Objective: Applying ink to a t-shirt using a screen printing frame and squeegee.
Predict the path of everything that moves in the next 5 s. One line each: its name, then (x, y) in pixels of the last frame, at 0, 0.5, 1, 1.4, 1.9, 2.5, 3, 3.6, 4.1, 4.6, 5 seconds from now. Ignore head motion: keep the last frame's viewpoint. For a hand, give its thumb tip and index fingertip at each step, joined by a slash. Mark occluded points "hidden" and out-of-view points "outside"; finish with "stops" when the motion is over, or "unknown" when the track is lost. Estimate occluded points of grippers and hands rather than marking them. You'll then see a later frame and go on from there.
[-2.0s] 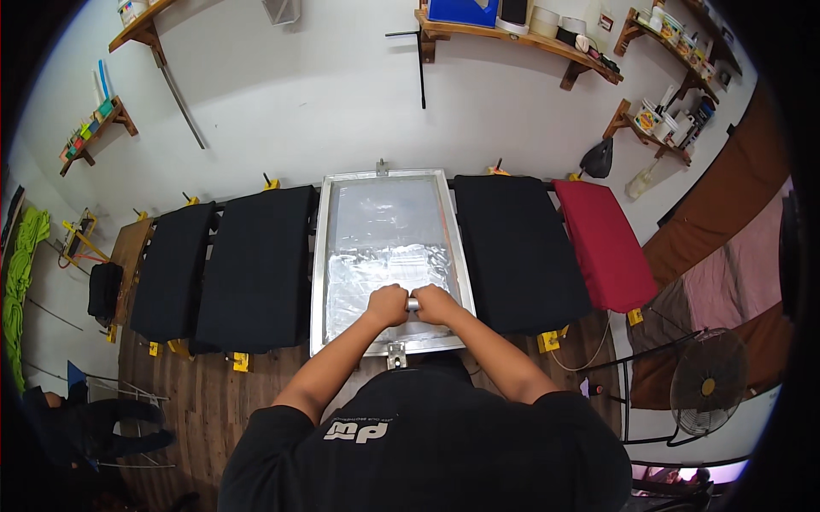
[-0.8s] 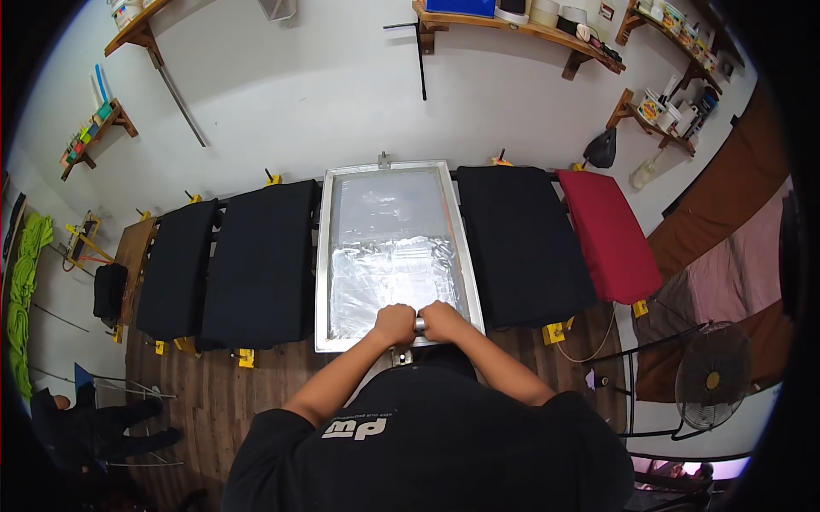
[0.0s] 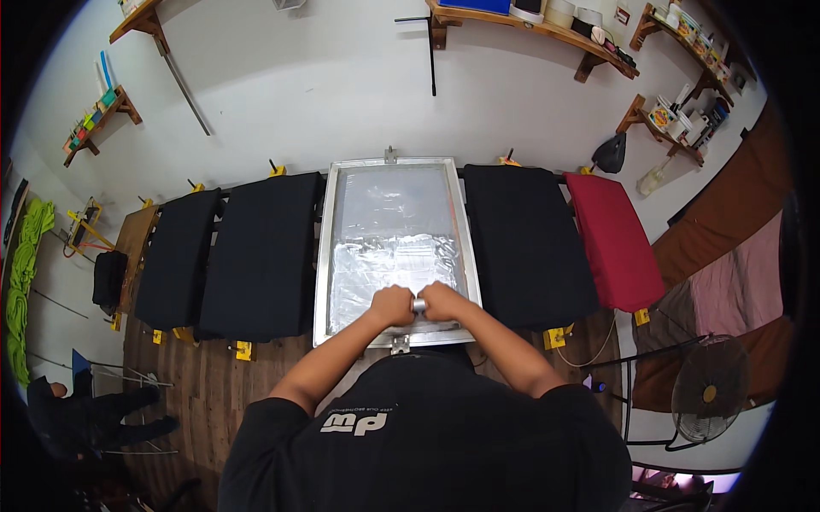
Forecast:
metal-handled squeegee: (419, 306) (420, 296) (420, 324) (419, 336) (420, 337) (427, 329) stops
left hand: (408, 311)/(406, 308) (410, 305)/(406, 299) (411, 329)/(411, 317) (413, 348)/(411, 329) (384, 310)/(396, 310) (315, 321)/(310, 332) (311, 316)/(308, 338) (308, 308)/(306, 335) stops
right hand: (429, 311)/(426, 306) (429, 305)/(428, 300) (426, 330)/(424, 319) (426, 349)/(423, 329) (434, 338)/(432, 322) (500, 312)/(489, 320) (489, 315)/(489, 331) (499, 305)/(498, 320) stops

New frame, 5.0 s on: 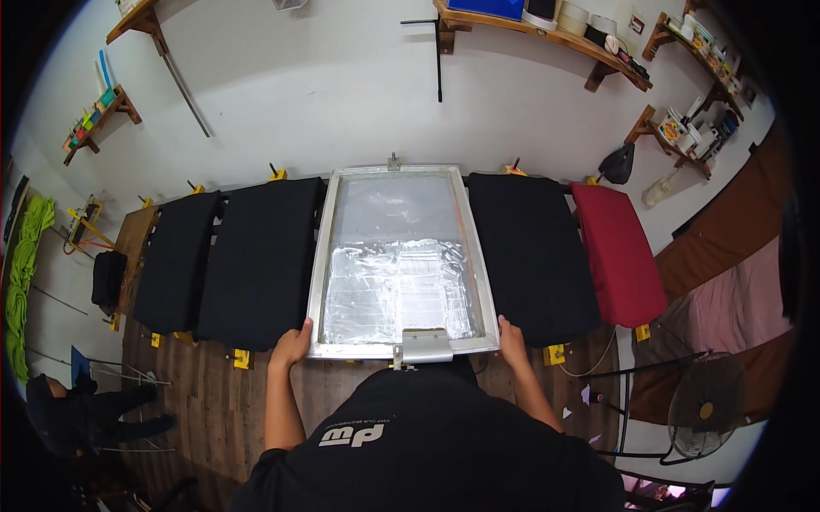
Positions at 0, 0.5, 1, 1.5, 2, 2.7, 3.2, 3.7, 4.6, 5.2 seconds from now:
left hand: (308, 318)/(303, 341) (309, 310)/(307, 336) (309, 312)/(306, 334) (308, 313)/(310, 337) (311, 313)/(311, 339) (310, 314)/(319, 319) (304, 314)/(328, 317) (306, 318)/(327, 319) (309, 324)/(322, 326) (309, 328)/(316, 331)
right hand: (503, 315)/(494, 334) (500, 313)/(487, 326) (498, 315)/(486, 327) (498, 315)/(487, 331) (499, 314)/(488, 327) (499, 314)/(489, 327) (502, 310)/(478, 317) (494, 315)/(474, 323) (488, 320)/(471, 334) (482, 324)/(482, 336)

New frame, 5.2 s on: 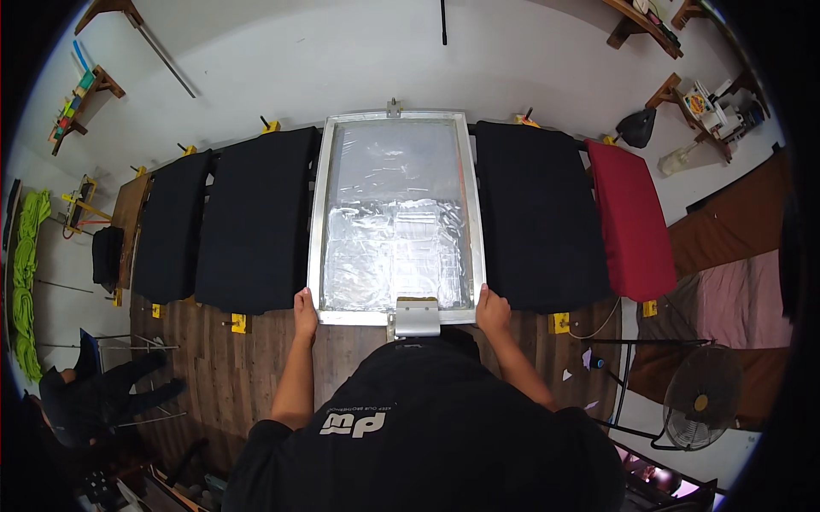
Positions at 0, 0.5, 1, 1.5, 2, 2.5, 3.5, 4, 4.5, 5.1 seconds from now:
metal-handled squeegee: (416, 319) (416, 319) (416, 319) (416, 319) (416, 319) (416, 319) (416, 289) (416, 285) (416, 283) (419, 274)
left hand: (305, 289)/(312, 291) (303, 290)/(310, 300) (314, 290)/(319, 295) (305, 287)/(313, 293) (308, 287)/(315, 293) (347, 297)/(340, 289) (410, 291)/(407, 286) (414, 288)/(408, 281) (413, 298)/(406, 283) (412, 284)/(407, 272)
right hand: (485, 286)/(484, 297) (481, 288)/(479, 299) (494, 287)/(490, 304) (486, 285)/(483, 296) (488, 286)/(484, 300) (454, 322)/(459, 305) (426, 293)/(426, 283) (426, 288)/(424, 279) (421, 290)/(424, 278) (423, 287)/(426, 270)

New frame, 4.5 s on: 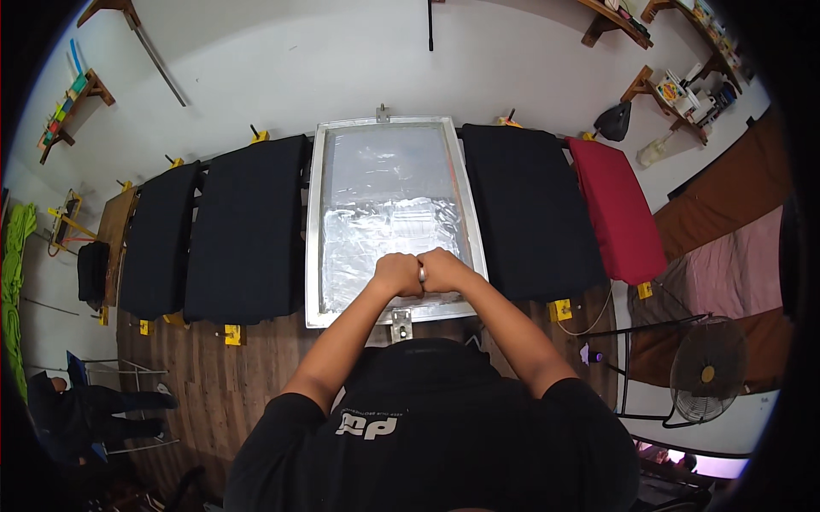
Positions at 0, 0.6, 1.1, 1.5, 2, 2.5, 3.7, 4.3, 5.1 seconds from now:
metal-handled squeegee: (422, 275) (422, 265) (420, 300) (422, 272) (418, 267) (419, 271) (420, 297) (421, 306) (420, 288)
left hand: (417, 295)/(408, 281) (415, 281)/(407, 270) (415, 294)/(411, 286) (415, 275)/(410, 269) (414, 273)/(406, 269) (411, 278)/(405, 274) (415, 303)/(407, 297) (413, 302)/(410, 296) (411, 294)/(405, 289)
right hand: (424, 287)/(425, 275) (426, 283)/(427, 267) (424, 295)/(422, 283) (421, 278)/(424, 270) (423, 275)/(426, 268) (426, 278)/(427, 273) (427, 302)/(429, 295) (425, 303)/(423, 293) (427, 293)/(429, 287)

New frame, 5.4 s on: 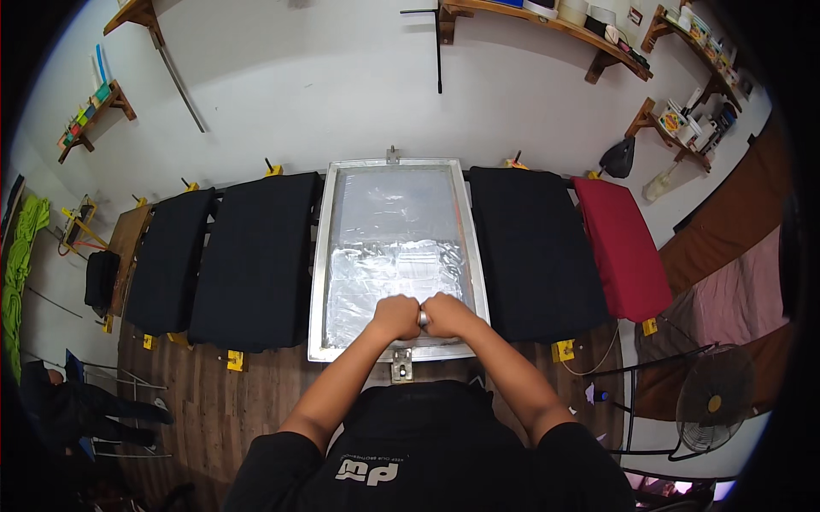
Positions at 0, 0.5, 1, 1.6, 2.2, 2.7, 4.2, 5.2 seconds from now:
metal-handled squeegee: (423, 319) (420, 344) (419, 308) (418, 300) (421, 293) (419, 335) (420, 324) (418, 300)
left hand: (412, 325)/(408, 320) (413, 342)/(412, 335) (412, 312)/(407, 307) (413, 308)/(408, 302) (412, 302)/(409, 296) (413, 338)/(405, 332) (412, 332)/(405, 327) (411, 308)/(405, 303)
right hand: (430, 324)/(430, 319) (427, 341)/(426, 333) (426, 313)/(427, 307) (424, 308)/(427, 304) (425, 303)/(426, 296) (427, 339)/(429, 332) (430, 331)/(429, 326) (426, 308)/(426, 302)

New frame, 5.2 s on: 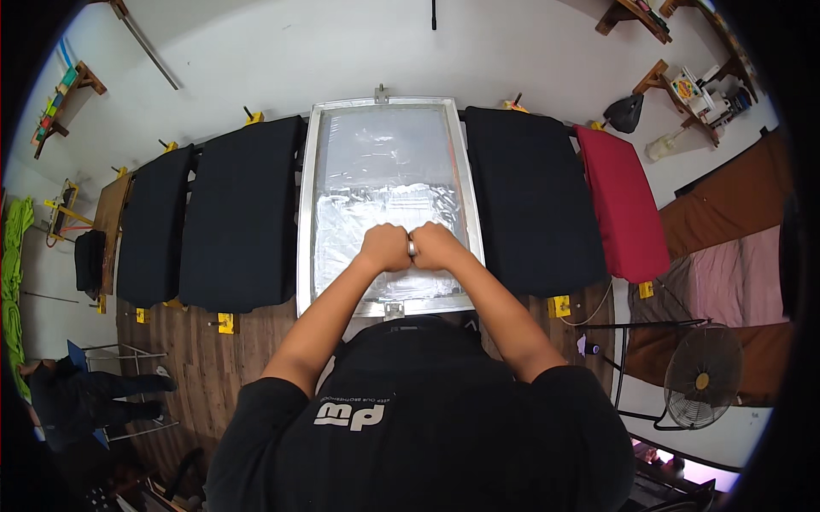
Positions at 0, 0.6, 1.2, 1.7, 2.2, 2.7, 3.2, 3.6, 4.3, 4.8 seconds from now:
metal-handled squeegee: (411, 248) (414, 250) (410, 241) (413, 290) (409, 287) (412, 239) (415, 282) (413, 290) (411, 256) (417, 273)
left hand: (404, 257)/(397, 251) (407, 259)/(401, 251) (403, 249)/(397, 242) (406, 295)/(399, 290) (404, 284)/(400, 275) (405, 247)/(398, 241) (403, 290)/(398, 286) (404, 286)/(400, 280) (404, 263)/(397, 257) (406, 280)/(400, 276)
right hand: (420, 257)/(420, 250) (423, 258)/(420, 252) (419, 249)/(416, 242) (421, 293)/(421, 286) (415, 283)/(414, 273) (417, 248)/(418, 241) (424, 288)/(423, 281) (420, 285)/(417, 279) (420, 262)/(421, 256) (425, 280)/(424, 273)

